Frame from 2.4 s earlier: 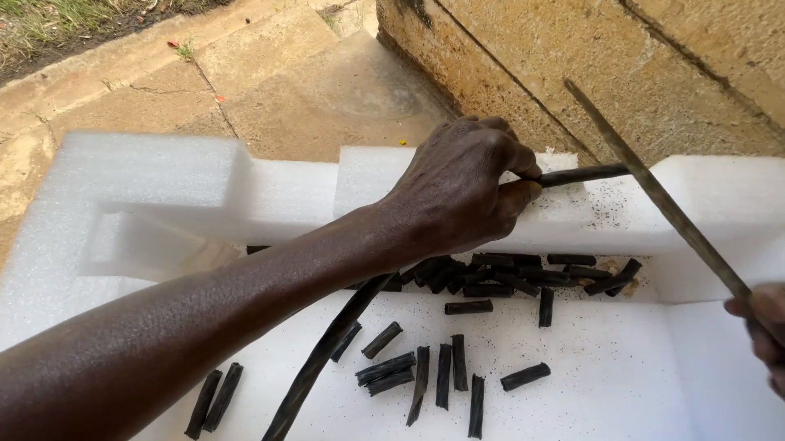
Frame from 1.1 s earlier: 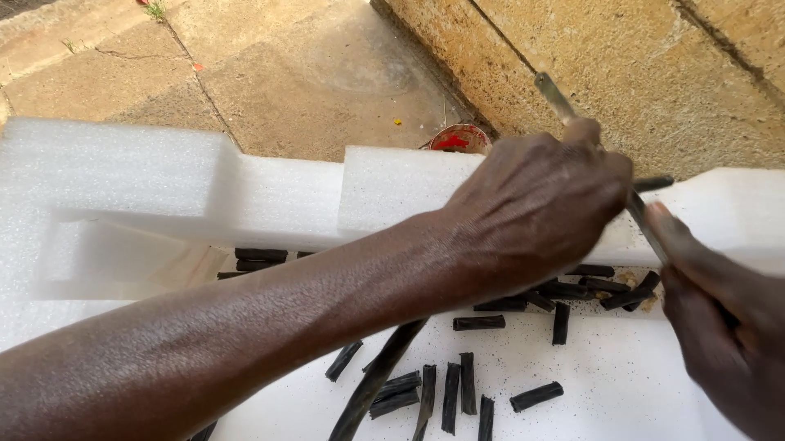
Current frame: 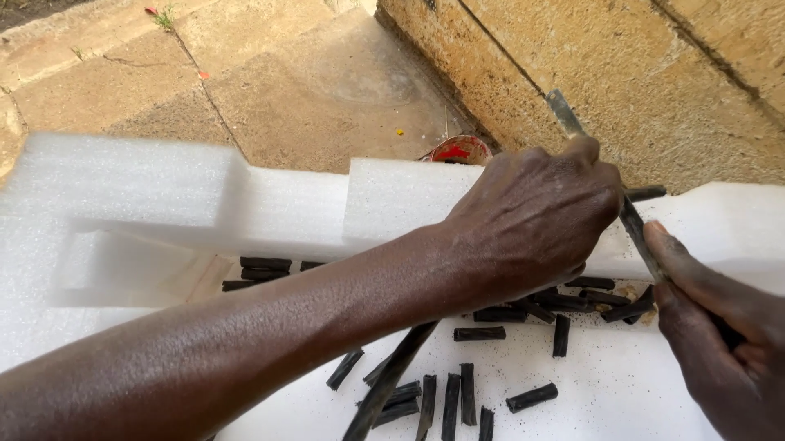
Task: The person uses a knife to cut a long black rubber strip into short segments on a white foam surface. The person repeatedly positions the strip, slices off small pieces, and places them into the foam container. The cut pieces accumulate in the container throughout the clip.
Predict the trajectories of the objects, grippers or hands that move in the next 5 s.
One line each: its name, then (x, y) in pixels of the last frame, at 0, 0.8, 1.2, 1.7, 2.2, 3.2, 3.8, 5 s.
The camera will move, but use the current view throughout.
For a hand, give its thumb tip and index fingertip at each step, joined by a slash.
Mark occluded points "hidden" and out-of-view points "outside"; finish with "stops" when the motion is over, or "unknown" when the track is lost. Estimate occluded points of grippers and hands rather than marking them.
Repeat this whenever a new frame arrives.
metal hacksaw blade: (633, 223) (625, 223) (634, 243) (640, 234) (644, 238) (651, 247) (655, 253) (653, 255)
right hand: (662, 277)/(642, 225) (647, 250)/(629, 193) (656, 271)/(629, 229) (672, 334)/(650, 257) unknown

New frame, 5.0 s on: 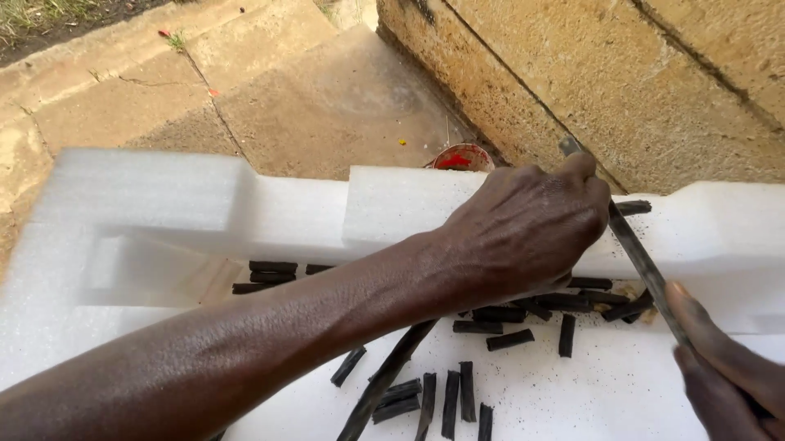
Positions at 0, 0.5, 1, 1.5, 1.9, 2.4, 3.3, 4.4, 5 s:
metal hacksaw blade: (638, 254) (614, 234) (617, 222) (617, 230) (631, 245) (638, 263) (611, 242) (625, 251) (603, 205)
long black rubber strip: (412, 338) (406, 334) (412, 331) (411, 339) (413, 339) (406, 336) (415, 345) (403, 344) (399, 329)
left hand: (581, 211)/(576, 213) (600, 235)/(575, 202) (562, 215)/(574, 197) (559, 222)/(571, 200) (574, 209)/(569, 210) (585, 195)/(562, 220) (573, 203)/(559, 214) (597, 212)/(568, 219) (580, 201)/(574, 196)
right hand: (683, 351)/(663, 273) (629, 273)/(627, 211) (634, 258)/(633, 196) (639, 265)/(628, 205) (684, 342)/(668, 268) (695, 394)/(670, 306) (623, 267)/(603, 208) (658, 303)/(650, 244) (618, 242)/(612, 181)

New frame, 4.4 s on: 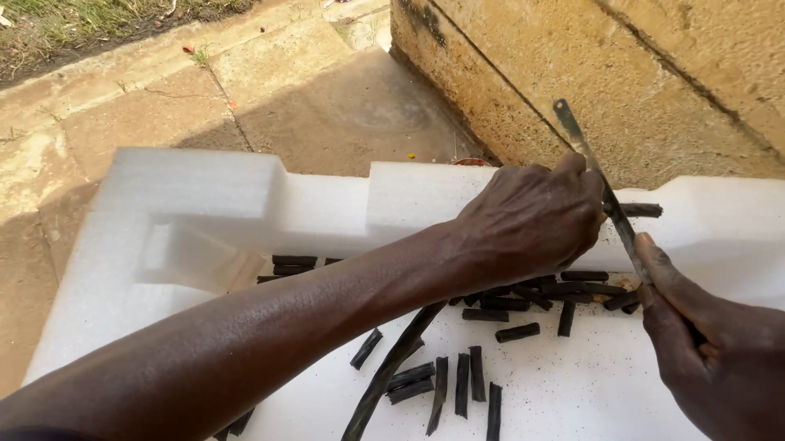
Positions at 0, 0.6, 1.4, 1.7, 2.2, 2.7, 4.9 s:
metal hacksaw blade: (626, 235) (605, 195) (619, 213) (639, 237) (602, 191) (602, 193) (595, 333)
long black rubber strip: (420, 323) (416, 310) (448, 302) (449, 286) (448, 284) (446, 294) (419, 266)
left hand: (600, 200)/(573, 209) (584, 192)/(579, 188) (587, 212)/(583, 206) (597, 206)/(573, 207) (595, 196)/(566, 200) (598, 209)/(569, 209) (580, 170)/(571, 189)
right hand: (656, 281)/(647, 228) (619, 227)/(613, 173) (639, 255)/(635, 198) (680, 314)/(667, 252) (623, 234)/(613, 183) (621, 235)/(612, 184) (708, 362)/(729, 284)

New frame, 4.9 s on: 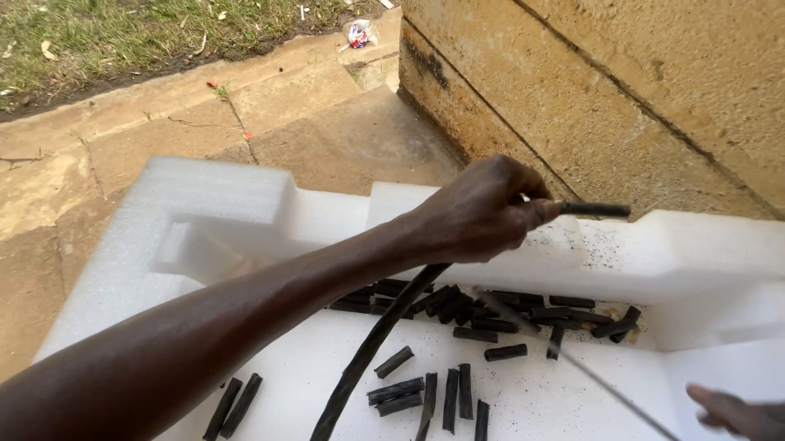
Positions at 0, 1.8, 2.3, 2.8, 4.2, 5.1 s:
metal hacksaw blade: (583, 367) hidden (566, 235) (525, 244) (528, 252) (518, 248)
long black rubber strip: (412, 292) (376, 318) (414, 306) (430, 308) (440, 324) (421, 327)
left hand: (555, 209)/(550, 225) (512, 228)/(489, 252) (513, 223)/(500, 243) (480, 238)/(482, 263) (483, 239)/(476, 250) (511, 229)/(489, 261)

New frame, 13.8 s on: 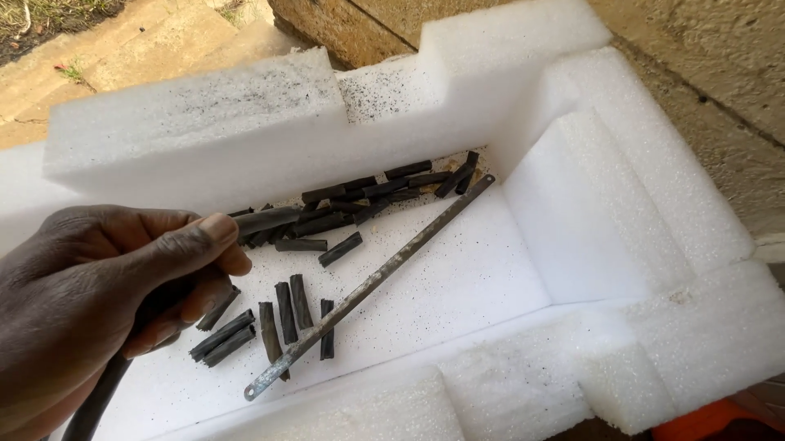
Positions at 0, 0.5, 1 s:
long black rubber strip: (147, 312) (132, 309) (115, 341)
left hand: (230, 220)/(251, 286) (184, 241)/(222, 284) (210, 250)/(212, 297)

